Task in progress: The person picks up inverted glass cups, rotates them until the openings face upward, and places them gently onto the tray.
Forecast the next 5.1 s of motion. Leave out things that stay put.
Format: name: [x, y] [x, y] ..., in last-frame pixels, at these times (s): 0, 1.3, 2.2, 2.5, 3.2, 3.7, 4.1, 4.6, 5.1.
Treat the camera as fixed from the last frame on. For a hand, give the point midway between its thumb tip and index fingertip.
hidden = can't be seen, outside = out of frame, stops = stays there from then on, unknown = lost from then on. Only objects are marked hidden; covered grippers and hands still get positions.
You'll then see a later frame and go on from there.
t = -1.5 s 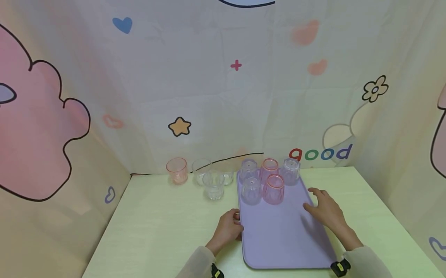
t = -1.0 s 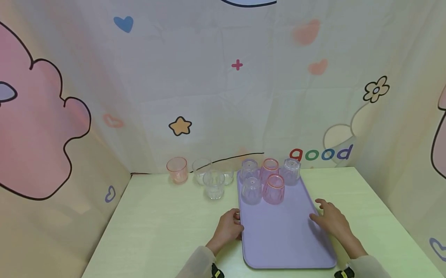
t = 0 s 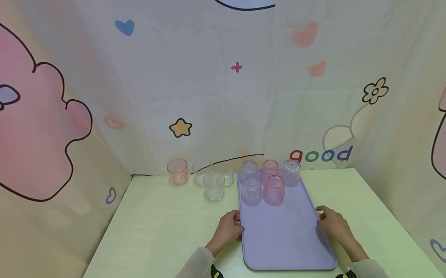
left hand: [242, 215] [226, 182] [225, 176] [226, 176] [226, 178] [225, 179] [224, 178] [223, 173] [220, 169]

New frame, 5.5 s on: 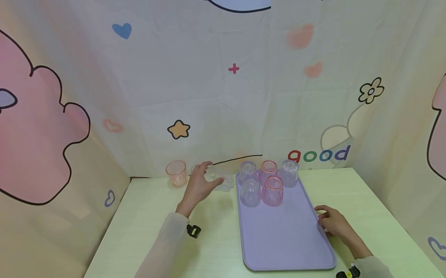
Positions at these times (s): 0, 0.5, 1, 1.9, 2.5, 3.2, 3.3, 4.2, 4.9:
clear glass cup: [220, 178] [224, 177] [229, 178] [234, 182] [234, 182] [240, 185] [241, 185] [248, 189] [249, 188]
left hand: [220, 168] [222, 167] [224, 168] [228, 170] [228, 171] [232, 174] [234, 174] [240, 177] [240, 176]
right hand: [313, 210] [313, 210] [313, 210] [308, 194] [293, 180] [263, 178] [260, 178] [255, 179] [255, 180]

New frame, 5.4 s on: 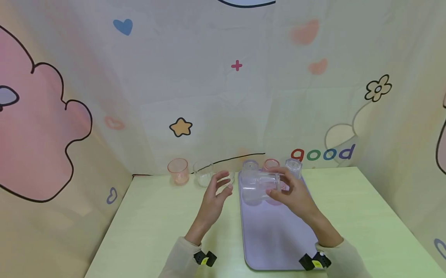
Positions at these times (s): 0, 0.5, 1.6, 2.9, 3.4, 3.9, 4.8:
clear glass cup: [261, 185] [279, 182] [306, 182] [315, 185] [312, 185] [306, 186] [297, 189]
left hand: [233, 176] [238, 188] [242, 207] [243, 210] stops
right hand: [266, 177] [281, 175] [305, 175] [308, 178] [306, 178] [300, 179] [292, 179]

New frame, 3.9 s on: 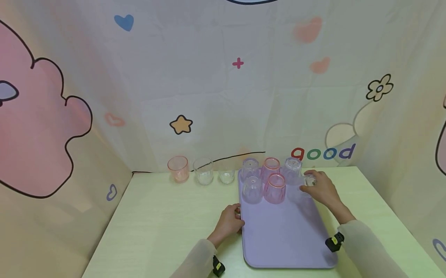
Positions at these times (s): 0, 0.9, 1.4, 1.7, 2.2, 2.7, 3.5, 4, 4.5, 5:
clear glass cup: [305, 185] [296, 187] stops
right hand: [299, 178] [291, 178] [289, 177] [291, 177] [300, 181] [307, 188] [312, 203] [313, 206] stops

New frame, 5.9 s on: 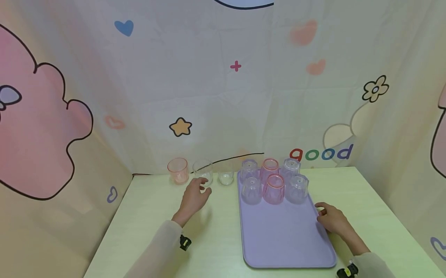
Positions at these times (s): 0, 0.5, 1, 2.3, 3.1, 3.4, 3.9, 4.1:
left hand: [213, 182] [198, 167] [192, 162] [192, 163] [191, 165] [191, 167] [188, 168] [186, 165]

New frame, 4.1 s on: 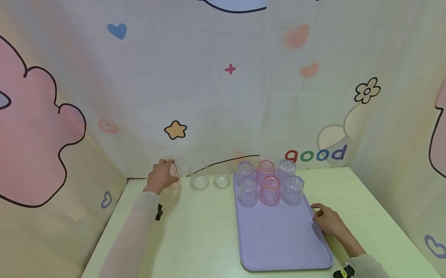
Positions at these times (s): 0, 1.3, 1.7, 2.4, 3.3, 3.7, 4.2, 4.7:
pink glass cup: [170, 175] [174, 169] [182, 170] [197, 176] [214, 180] [217, 181] [219, 185] [222, 187]
left hand: [182, 168] [176, 161] [182, 163] [195, 168] [210, 171] [213, 172] [214, 175] [216, 177]
right hand: [310, 207] [309, 207] [309, 208] [309, 207] [310, 207] [309, 207] [308, 202] [288, 191]

